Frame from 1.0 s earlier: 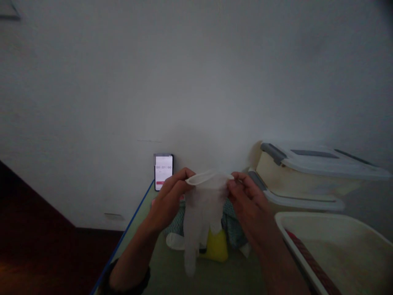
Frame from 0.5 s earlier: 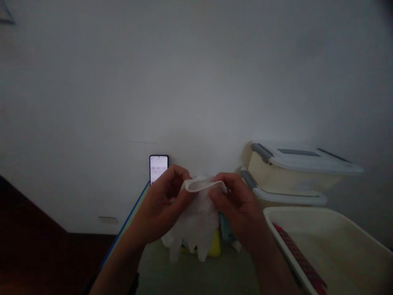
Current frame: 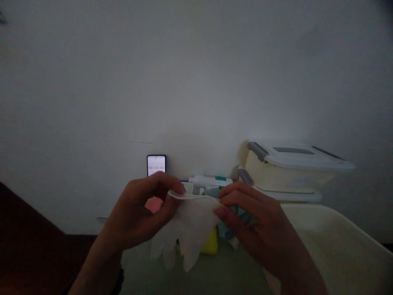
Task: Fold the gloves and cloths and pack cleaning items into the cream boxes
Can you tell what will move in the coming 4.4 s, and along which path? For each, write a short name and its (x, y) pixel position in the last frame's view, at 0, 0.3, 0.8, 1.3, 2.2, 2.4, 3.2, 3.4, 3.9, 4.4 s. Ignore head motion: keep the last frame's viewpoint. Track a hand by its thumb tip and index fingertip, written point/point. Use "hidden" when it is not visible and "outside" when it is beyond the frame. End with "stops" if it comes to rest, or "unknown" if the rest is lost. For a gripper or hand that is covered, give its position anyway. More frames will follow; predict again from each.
white disposable glove: (189, 225) (190, 220) (199, 230) (189, 245) (193, 228) (193, 227) (192, 221) (189, 226) (190, 224) (206, 220)
left hand: (175, 197)/(181, 197) (177, 202)/(191, 195) (177, 207)/(181, 208) (186, 202)/(179, 201) (182, 196)/(180, 194) (181, 192)/(177, 190) (182, 185)/(185, 185) (187, 190)/(190, 188) (183, 189)/(186, 184) (193, 194)/(186, 178)
right hand: (217, 210)/(219, 216) (218, 211)/(219, 210) (223, 203)/(227, 206) (226, 207)/(221, 216) (222, 199)/(216, 201) (223, 199)/(216, 196) (221, 194)/(216, 185) (212, 199)/(211, 184) (220, 196)/(217, 193) (222, 191)/(226, 181)

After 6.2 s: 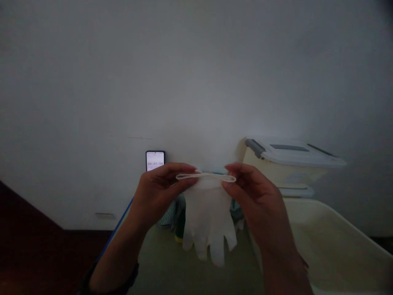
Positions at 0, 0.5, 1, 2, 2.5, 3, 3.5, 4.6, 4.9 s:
white disposable glove: (208, 213) (191, 211) (199, 212) (197, 211) (193, 218) (196, 214) (194, 218) (202, 223) (194, 225)
left hand: (198, 180)/(195, 172) (193, 180)/(187, 176) (197, 182)/(193, 177) (197, 182)/(191, 176) (202, 186)/(201, 180) (198, 184)/(199, 179) (200, 182)/(197, 179) (197, 203)/(202, 189) (196, 194)/(199, 188)
right hand: (224, 183)/(226, 170) (218, 192)/(218, 185) (220, 186)/(224, 182) (214, 183)/(217, 183) (210, 184)/(212, 184) (212, 184)/(212, 182) (212, 185)/(204, 186) (221, 195)/(227, 191) (217, 201)/(216, 197)

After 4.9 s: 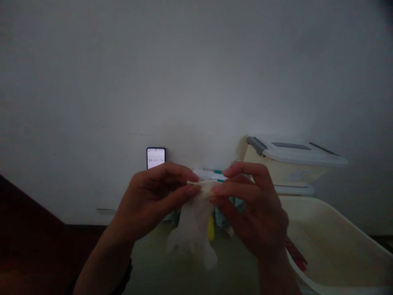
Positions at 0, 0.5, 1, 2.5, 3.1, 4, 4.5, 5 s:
white disposable glove: (195, 221) (192, 221) (194, 223) (212, 207) (218, 204) (211, 209) (224, 214) (218, 206)
left hand: (196, 191)/(199, 184) (194, 193)/(201, 185) (195, 192)/(198, 186) (211, 211)/(205, 206) (210, 208)/(205, 211) (178, 240)/(175, 234) (213, 236)/(225, 191) (219, 231)/(220, 214)
right hand: (217, 198)/(217, 193) (214, 203)/(214, 198) (213, 193)/(214, 187) (236, 174)/(244, 173) (250, 167)/(256, 167) (254, 164)/(257, 167) (232, 175)/(238, 175) (232, 173)/(236, 172)

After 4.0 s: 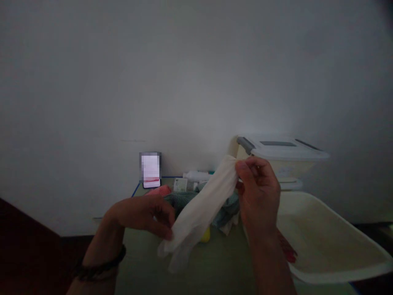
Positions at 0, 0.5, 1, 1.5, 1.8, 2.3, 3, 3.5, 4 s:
white disposable glove: (201, 210) (213, 213) (208, 206) (202, 209) (195, 192) (176, 179) (166, 186) (180, 198) (179, 199)
left hand: (171, 243)/(169, 237) (204, 235)/(216, 191) (211, 230)/(212, 214) (208, 215)/(196, 223) (198, 188)/(199, 198) (171, 165)/(178, 160) (172, 177)/(177, 173) (183, 185)/(186, 181) (186, 188)/(185, 186)
right hand: (239, 164)/(243, 166) (219, 175)/(225, 175) (219, 173)/(223, 173) (225, 167)/(228, 164) (219, 176)/(218, 168) (202, 196)/(192, 192) (195, 199)/(192, 190) (195, 189)/(195, 189) (192, 193)/(194, 194)

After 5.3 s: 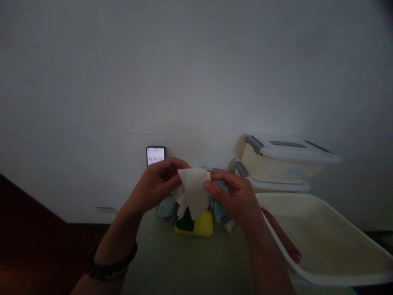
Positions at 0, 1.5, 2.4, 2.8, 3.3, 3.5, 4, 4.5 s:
white disposable glove: (193, 188) (197, 192) (199, 191) (200, 189) (203, 186) (202, 187) (201, 188) (198, 192)
left hand: (188, 175)/(189, 173) (195, 177)/(193, 174) (188, 180)/(193, 163) (194, 180)/(192, 164) (194, 178)/(189, 168) (194, 176)/(189, 168) (199, 180)/(193, 172) (196, 174)/(191, 169)
right hand: (205, 184)/(203, 183) (205, 183)/(212, 169) (201, 195)/(194, 184) (199, 186)/(191, 185) (211, 178)/(214, 174) (213, 178)/(211, 179) (207, 179)/(205, 180) (205, 183)/(206, 186)

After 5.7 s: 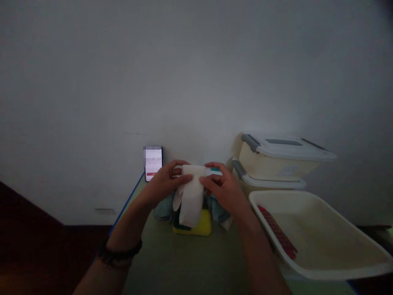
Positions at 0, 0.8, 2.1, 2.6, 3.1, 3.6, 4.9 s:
white disposable glove: (192, 194) (198, 195) (189, 206) (192, 207) (191, 209) (191, 212) (214, 195)
left hand: (192, 176)/(190, 166) (183, 210)/(199, 198) (195, 182)/(189, 176) (193, 183)/(190, 164) (196, 188)/(199, 176) (198, 189)/(198, 180) (210, 200)/(206, 200)
right hand: (201, 178)/(205, 169) (204, 172)/(204, 172) (200, 188)/(203, 170) (210, 185)/(210, 180) (207, 183)/(210, 180) (212, 187)/(207, 185) (238, 163)/(245, 165)

